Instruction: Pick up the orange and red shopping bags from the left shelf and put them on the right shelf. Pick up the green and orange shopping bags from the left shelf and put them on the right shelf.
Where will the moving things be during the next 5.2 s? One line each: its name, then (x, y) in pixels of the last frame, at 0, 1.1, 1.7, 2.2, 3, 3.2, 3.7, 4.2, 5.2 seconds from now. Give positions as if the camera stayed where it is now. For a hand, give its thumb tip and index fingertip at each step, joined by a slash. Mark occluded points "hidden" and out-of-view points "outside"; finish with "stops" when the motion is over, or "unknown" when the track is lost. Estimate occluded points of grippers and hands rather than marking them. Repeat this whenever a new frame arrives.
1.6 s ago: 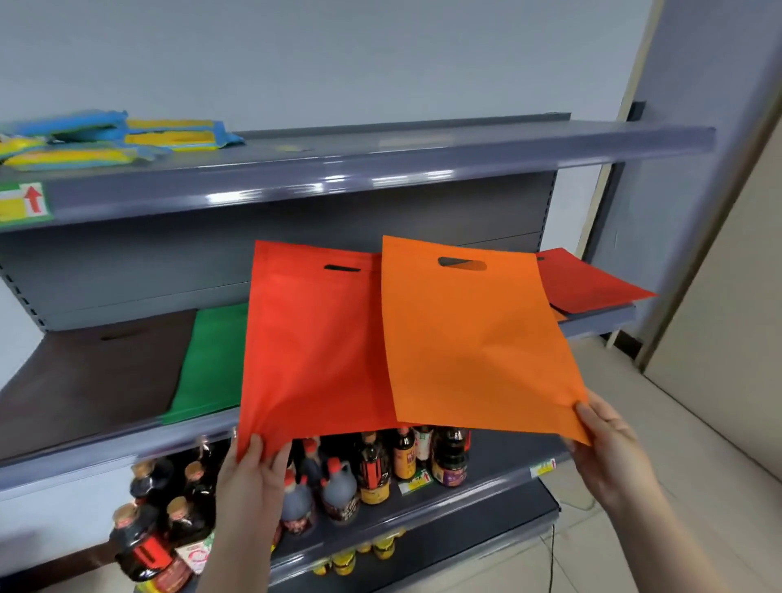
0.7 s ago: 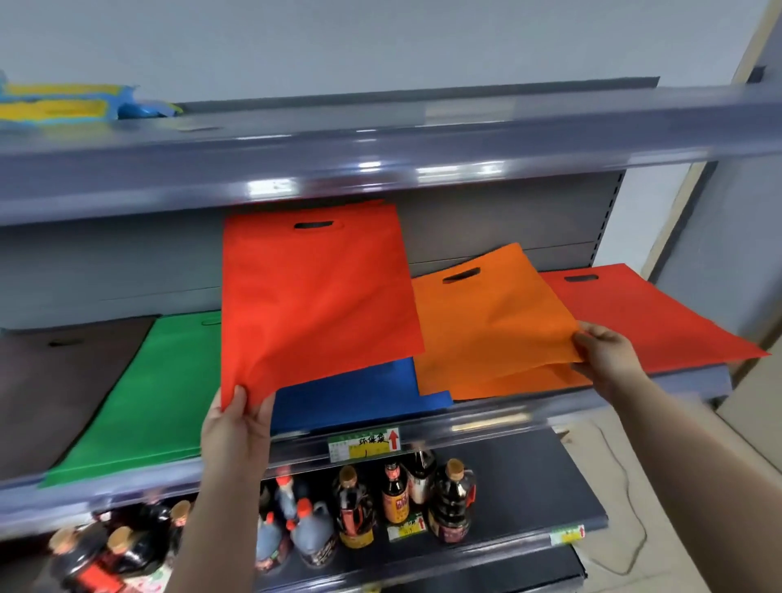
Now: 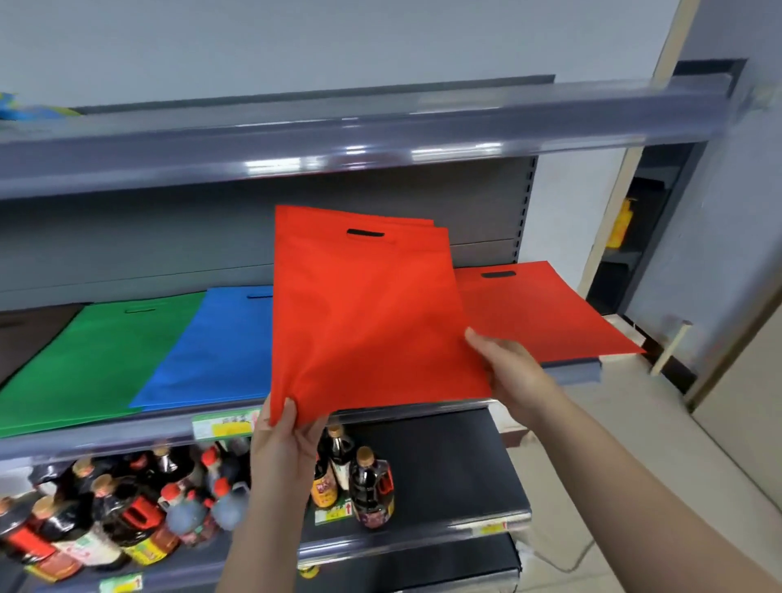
red shopping bags held together: (367, 318) (555, 308) (600, 309) hidden hidden hidden hidden hidden hidden
left hand: (291, 397)/(293, 377) (496, 337)/(488, 343) (409, 390)/(394, 358) outside unknown
right hand: (460, 334)/(450, 348) (626, 332)/(622, 326) (501, 313)/(483, 284) (104, 406)/(82, 370) outside outside unknown

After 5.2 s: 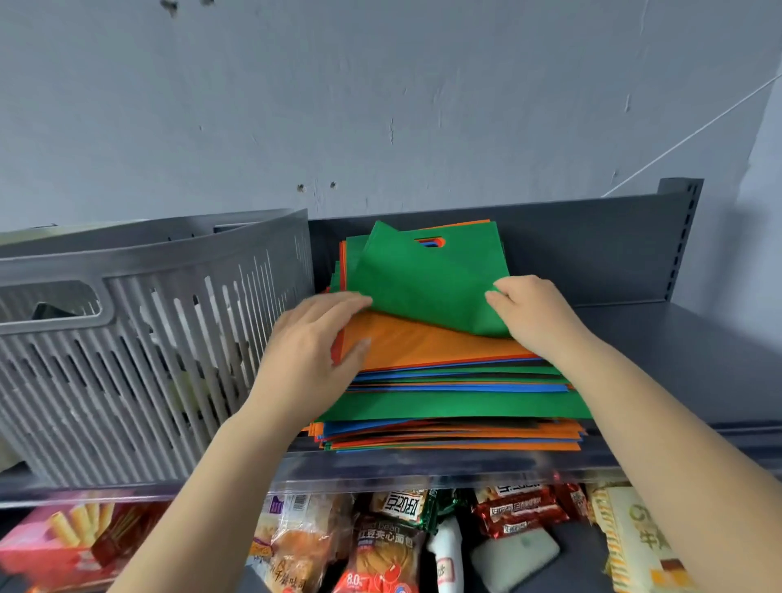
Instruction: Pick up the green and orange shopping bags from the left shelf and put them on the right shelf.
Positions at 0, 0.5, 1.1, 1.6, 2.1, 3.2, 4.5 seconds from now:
green shopping bag: (430, 279) (436, 277) (446, 301) (473, 317) (507, 377) outside hidden
orange shopping bag: (415, 342) (415, 342) (362, 354) (343, 304) (327, 397) outside hidden
left hand: (372, 336)/(368, 302) (390, 357)/(394, 351) (339, 284)/(340, 346) (339, 344)/(331, 297) (327, 414)/(327, 393) outside unknown
right hand: (488, 288)/(510, 314) (504, 284)/(528, 313) (530, 310)/(532, 325) (596, 340)/(603, 358) (655, 484)/(645, 461) unknown

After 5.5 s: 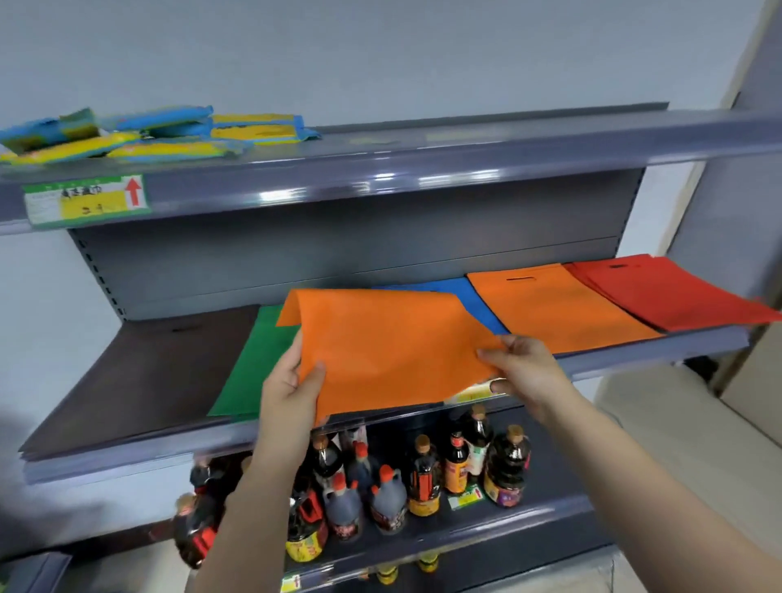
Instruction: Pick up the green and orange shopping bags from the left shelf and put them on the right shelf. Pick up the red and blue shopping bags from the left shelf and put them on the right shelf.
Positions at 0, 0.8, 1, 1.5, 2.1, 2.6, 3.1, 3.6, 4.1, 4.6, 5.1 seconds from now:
orange shopping bag: (391, 348) (532, 335) (537, 321) (542, 327) (552, 313) stops
left hand: (323, 356)/(314, 314) (483, 326)/(487, 312) (500, 322)/(502, 325) (532, 331)/(522, 329) (508, 350)/(478, 329) (322, 448)/(271, 426) outside unknown
right hand: (476, 351)/(479, 347) (630, 339)/(623, 336) (632, 324)/(627, 321) (647, 323)/(647, 317) (555, 332)/(537, 318) (374, 382)/(336, 361) outside outside unknown

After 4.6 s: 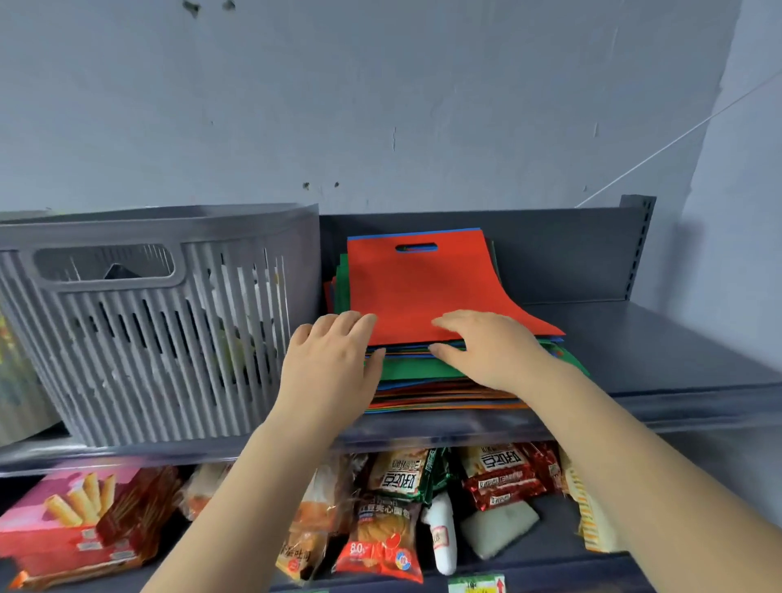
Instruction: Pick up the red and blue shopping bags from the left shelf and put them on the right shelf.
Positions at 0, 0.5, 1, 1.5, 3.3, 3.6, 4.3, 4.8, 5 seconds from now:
red shopping bag: (428, 287) (429, 285) (448, 282) (454, 293) hidden outside hidden hidden hidden
blue shopping bag: hidden (403, 323) (403, 323) (406, 311) (520, 329) (692, 465) hidden hidden hidden
left hand: (372, 359)/(363, 336) (373, 321)/(365, 297) (401, 352)/(403, 333) (373, 291)/(355, 312) (452, 407)/(458, 387) (574, 516)/(573, 491) outside unknown
right hand: (426, 340)/(428, 313) (470, 298)/(497, 320) (509, 288)/(533, 320) (525, 306)/(529, 313) unknown

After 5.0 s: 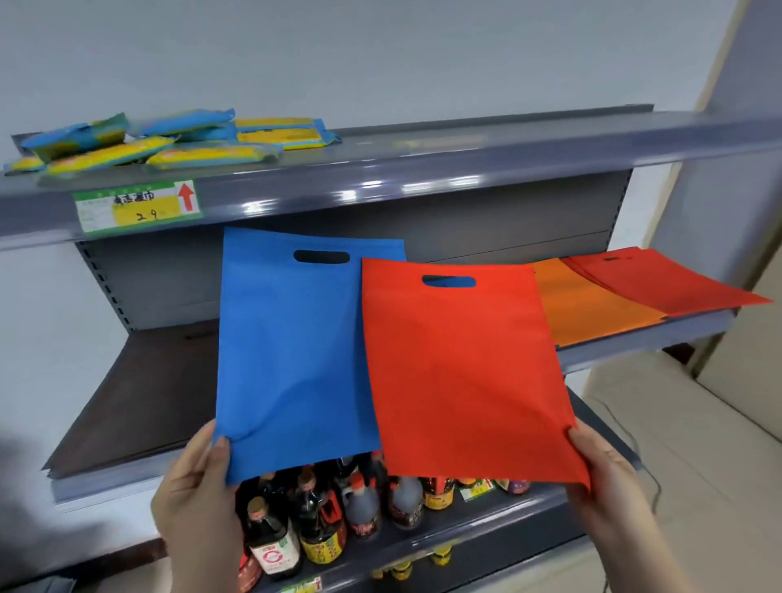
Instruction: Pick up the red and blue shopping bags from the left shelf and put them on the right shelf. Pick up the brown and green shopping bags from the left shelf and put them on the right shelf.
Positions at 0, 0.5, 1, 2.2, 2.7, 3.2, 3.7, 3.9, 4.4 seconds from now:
red shopping bag: (467, 370) (519, 290) (534, 281) (706, 264) (710, 271) (733, 257) hidden hidden hidden
blue shopping bag: (297, 355) (393, 299) (425, 334) (492, 301) (492, 301) (492, 301) (492, 301) (492, 301) hidden
left hand: (221, 444)/(218, 418) (344, 344)/(340, 326) (400, 347)/(393, 335) (637, 286)/(639, 276) (643, 295)/(625, 289) (629, 291)/(606, 273) (597, 337)/(554, 304) (554, 456)/(474, 416) unknown
right hand: (563, 432)/(552, 415) (598, 348)/(595, 336) (603, 330)/(598, 315) (763, 280)/(752, 272) (732, 277)/(723, 272) (671, 256)/(647, 248) (604, 294)/(568, 280) (548, 333)/(497, 317) unknown

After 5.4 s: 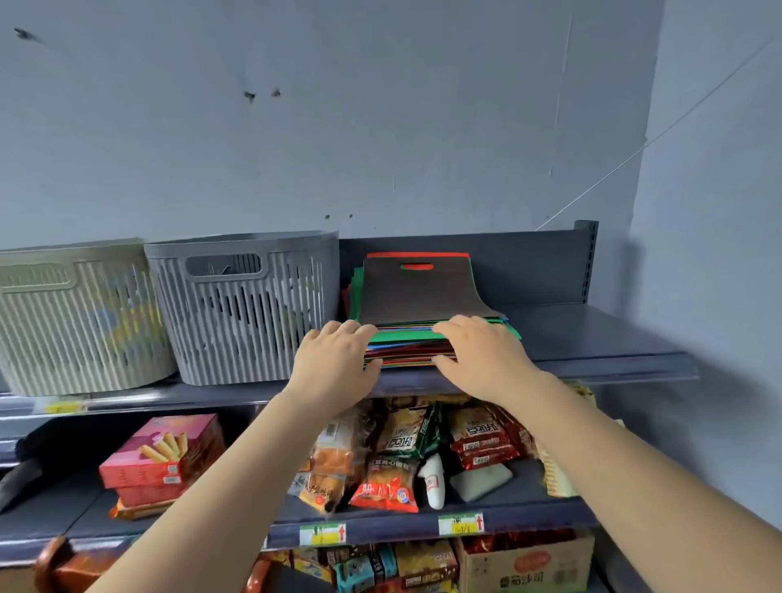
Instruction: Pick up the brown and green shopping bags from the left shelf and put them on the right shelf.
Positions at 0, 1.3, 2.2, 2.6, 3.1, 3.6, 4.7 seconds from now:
brown shopping bag: (422, 291) (428, 268) (442, 299) (444, 304) (443, 305) (446, 294) (586, 345)
green shopping bag: hidden (421, 306) (421, 306) (378, 299) (375, 302) (372, 294) (459, 326)
left hand: (383, 350)/(378, 317) (405, 313)/(397, 296) (373, 289)/(349, 287) (373, 316)/(360, 318) (371, 322)/(357, 314) (345, 300)/(345, 291) (401, 363)/(406, 348)
right hand: (430, 347)/(427, 318) (473, 273)/(484, 290) (490, 290)/(488, 301) (498, 310)/(519, 306) (499, 305)/(503, 314) (510, 296)/(503, 297) (663, 450)/(657, 411)

